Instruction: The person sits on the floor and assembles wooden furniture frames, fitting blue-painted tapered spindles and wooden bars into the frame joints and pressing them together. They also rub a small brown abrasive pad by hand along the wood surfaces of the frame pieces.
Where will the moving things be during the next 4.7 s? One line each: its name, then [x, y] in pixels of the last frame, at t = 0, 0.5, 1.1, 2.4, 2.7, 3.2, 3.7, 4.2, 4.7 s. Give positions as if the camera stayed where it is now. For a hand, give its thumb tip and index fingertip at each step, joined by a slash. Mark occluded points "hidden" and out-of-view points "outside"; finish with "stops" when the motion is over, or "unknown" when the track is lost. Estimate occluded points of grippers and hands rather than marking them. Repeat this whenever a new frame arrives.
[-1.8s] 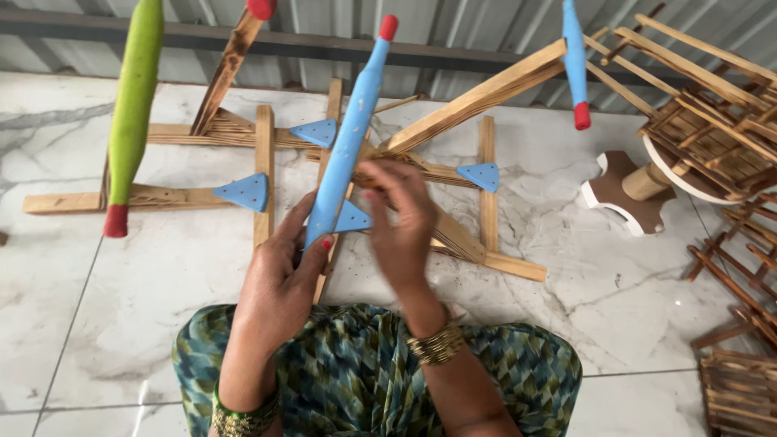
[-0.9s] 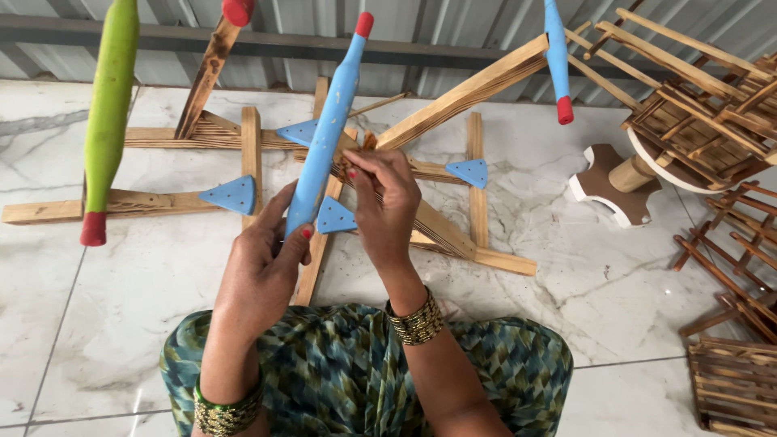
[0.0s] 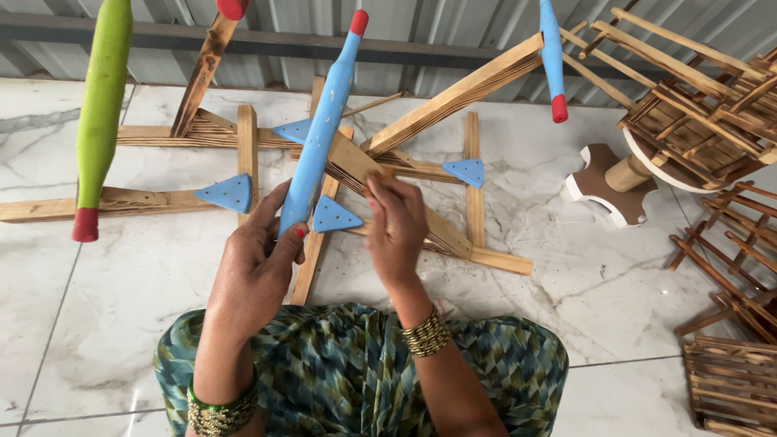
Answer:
wooden walker frame with blue handle: [361, 170] [358, 160] [370, 172] [399, 223] [411, 228] [384, 243] [359, 256] [364, 258] [363, 269]
small orange-brown rubbing rag: [382, 178] [375, 178] [421, 226] [461, 235] [465, 240] [442, 242] [412, 234] [403, 212] [388, 292]
left hand: [304, 227]/[295, 182] [310, 214]/[299, 176] [308, 205]/[297, 167] [375, 301]/[356, 253] [368, 310]/[358, 244] [297, 306]/[290, 264] [299, 289]/[266, 291] [295, 286]/[266, 293] [292, 306]/[261, 309]
right hand: [378, 204]/[375, 186] [371, 198]/[365, 191] [422, 240]/[416, 232] [459, 232]/[450, 226] [467, 240]/[458, 240] [456, 238]/[446, 241] [420, 241]/[406, 229] [428, 244]/[412, 238] [426, 215]/[425, 216]

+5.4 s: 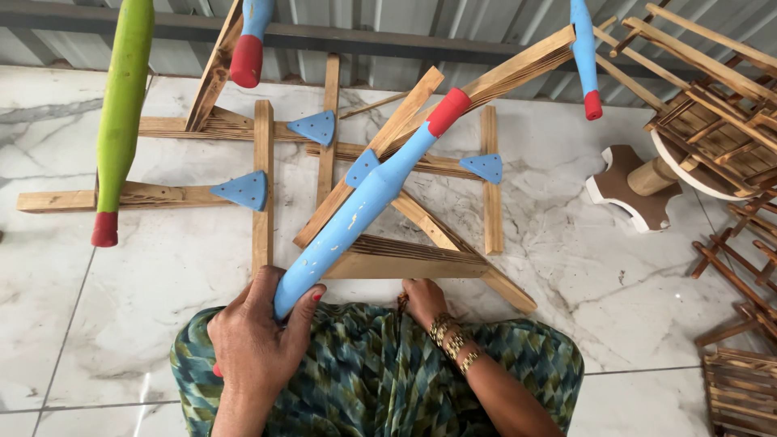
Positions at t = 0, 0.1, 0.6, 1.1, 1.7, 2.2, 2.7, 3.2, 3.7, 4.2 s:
small orange-brown rubbing rag: [402, 302] [394, 296] [367, 243] [469, 249] [463, 258] [462, 315] [439, 296] [408, 270] [365, 233] [475, 248]
left hand: [317, 287]/[286, 294] [317, 286]/[286, 292] [318, 283]/[286, 291] [317, 281]/[285, 288] [315, 290]/[281, 296] [320, 282]/[287, 290] [320, 277]/[287, 286] [322, 278]/[289, 284] [317, 265]/[282, 274] [313, 266]/[279, 279]
right hand: [411, 288]/[405, 282] [405, 293]/[400, 284] [385, 240]/[377, 219] [477, 224]/[466, 213] [470, 253]/[459, 248] [446, 290]/[448, 296] [399, 317]/[395, 317] [439, 322]/[430, 319] [389, 238]/[367, 218] [483, 247]/[472, 244]

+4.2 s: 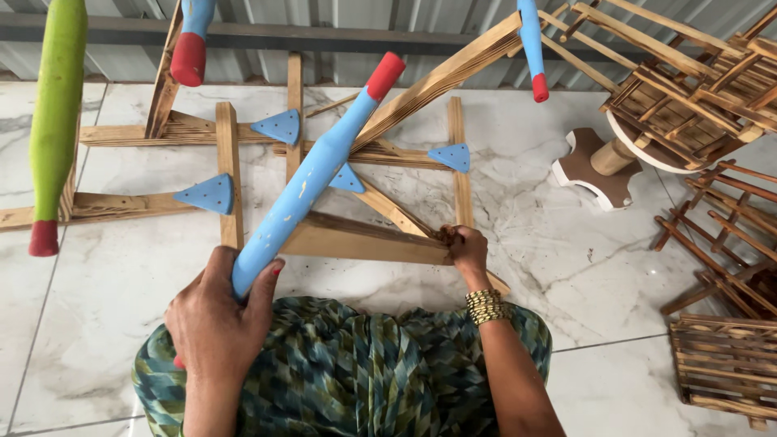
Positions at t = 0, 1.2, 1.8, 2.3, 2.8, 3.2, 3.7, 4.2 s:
wooden walker frame with blue handle: [352, 240] [344, 237] [349, 239] [350, 245] [343, 241] [367, 234] [353, 208] [361, 194]
small orange-brown rubbing rag: [448, 237] [380, 230] [373, 117] [353, 62] [342, 79] [367, 49] [385, 27] [382, 7]
left hand: [279, 264]/[245, 279] [289, 261]/[254, 220] [284, 253]/[263, 240] [283, 261]/[261, 246] [287, 253]/[266, 239] [338, 149]/[332, 132] [331, 115]/[349, 83] [280, 36]/[368, 62]
right hand: [458, 235]/[447, 234] [390, 231]/[382, 221] [394, 106]/[384, 95] [365, 66]/[363, 34] [357, 115]/[331, 87] [396, 62]/[387, 46] [404, 72]/[396, 53] [404, 35]/[394, 22]

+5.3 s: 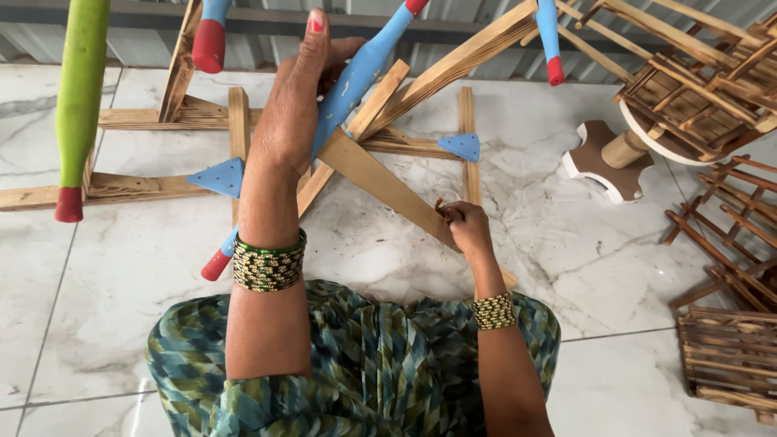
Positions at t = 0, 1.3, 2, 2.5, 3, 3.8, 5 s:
wooden walker frame with blue handle: [374, 180] [376, 178] [382, 191] [370, 235] [378, 250] [374, 247] [376, 262]
small orange-brown rubbing rag: [447, 212] [428, 203] [437, 211] [387, 223] [433, 220] [425, 235] [410, 203]
left hand: [315, 25]/[369, 49] [360, 63]/[363, 57] [375, 78]/[356, 79] [356, 169]/[322, 150] [349, 210]/[316, 185] [347, 219]/[319, 193] [334, 243]/[302, 223]
right hand: [450, 210]/[442, 209] [428, 209]/[425, 201] [447, 214]/[444, 198] [400, 230]/[389, 222] [438, 222]/[433, 219] [433, 234]/[423, 235] [413, 198]/[406, 196]

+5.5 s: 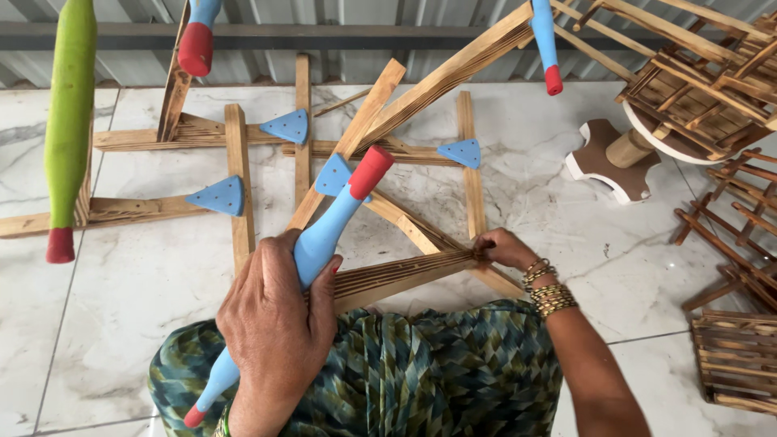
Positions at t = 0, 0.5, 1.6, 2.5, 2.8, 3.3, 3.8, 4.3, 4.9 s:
wooden walker frame with blue handle: [382, 279] [376, 287] [379, 292] [372, 262] [371, 232] [389, 210] [367, 208] stops
small orange-brown rubbing rag: [481, 254] [365, 174] [411, 207] hidden hidden [458, 188] hidden hidden hidden
left hand: [330, 261]/[299, 240] [335, 281]/[301, 258] [322, 297]/[296, 276] [216, 280]/[210, 298] [207, 233]/[184, 215] [319, 230]/[358, 211] [331, 238]/[360, 221] [333, 238]/[362, 217] [342, 230]/[369, 197]
right hand: [479, 255]/[474, 253] [366, 173]/[356, 169] [411, 205]/[400, 202] [475, 136]/[479, 164] [489, 150]/[497, 163] [420, 181]/[453, 181] [396, 169]/[386, 147] [414, 148]/[402, 135] [393, 159]/[395, 167]

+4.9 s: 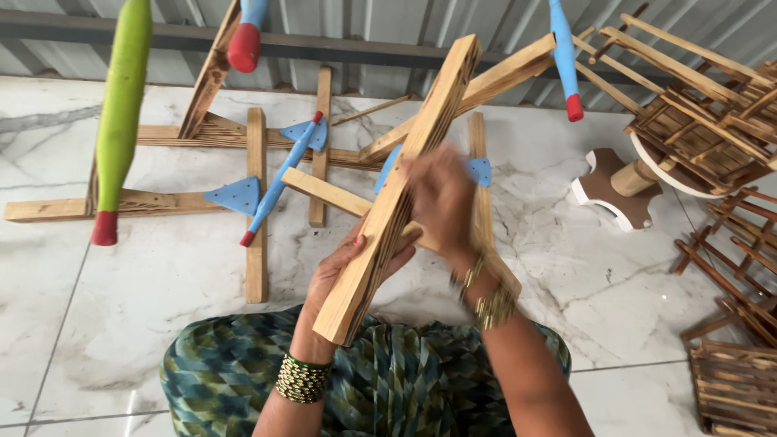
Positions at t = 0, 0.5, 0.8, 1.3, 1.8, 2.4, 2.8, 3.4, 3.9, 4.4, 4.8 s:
small orange-brown rubbing rag: hidden hidden hidden hidden hidden hidden [461, 259] [473, 236] [425, 194] [504, 281] [426, 189]
left hand: [361, 236]/[387, 206] [306, 215]/[389, 206] [300, 213]/[398, 200] [300, 218]/[366, 207] [320, 205]/[392, 199] [375, 234]/[382, 205] [377, 263]/[374, 209] [376, 273]/[374, 230] [375, 272]/[375, 229] stops
right hand: [416, 171]/[417, 179] [363, 294]/[356, 288] [405, 155]/[397, 152] [347, 268]/[348, 266] [401, 247]/[382, 232] [426, 161]/[422, 164] [471, 246]/[474, 240] [462, 238]/[466, 224] [437, 196]/[434, 179] [504, 272]/[506, 268] [436, 196]/[434, 193]

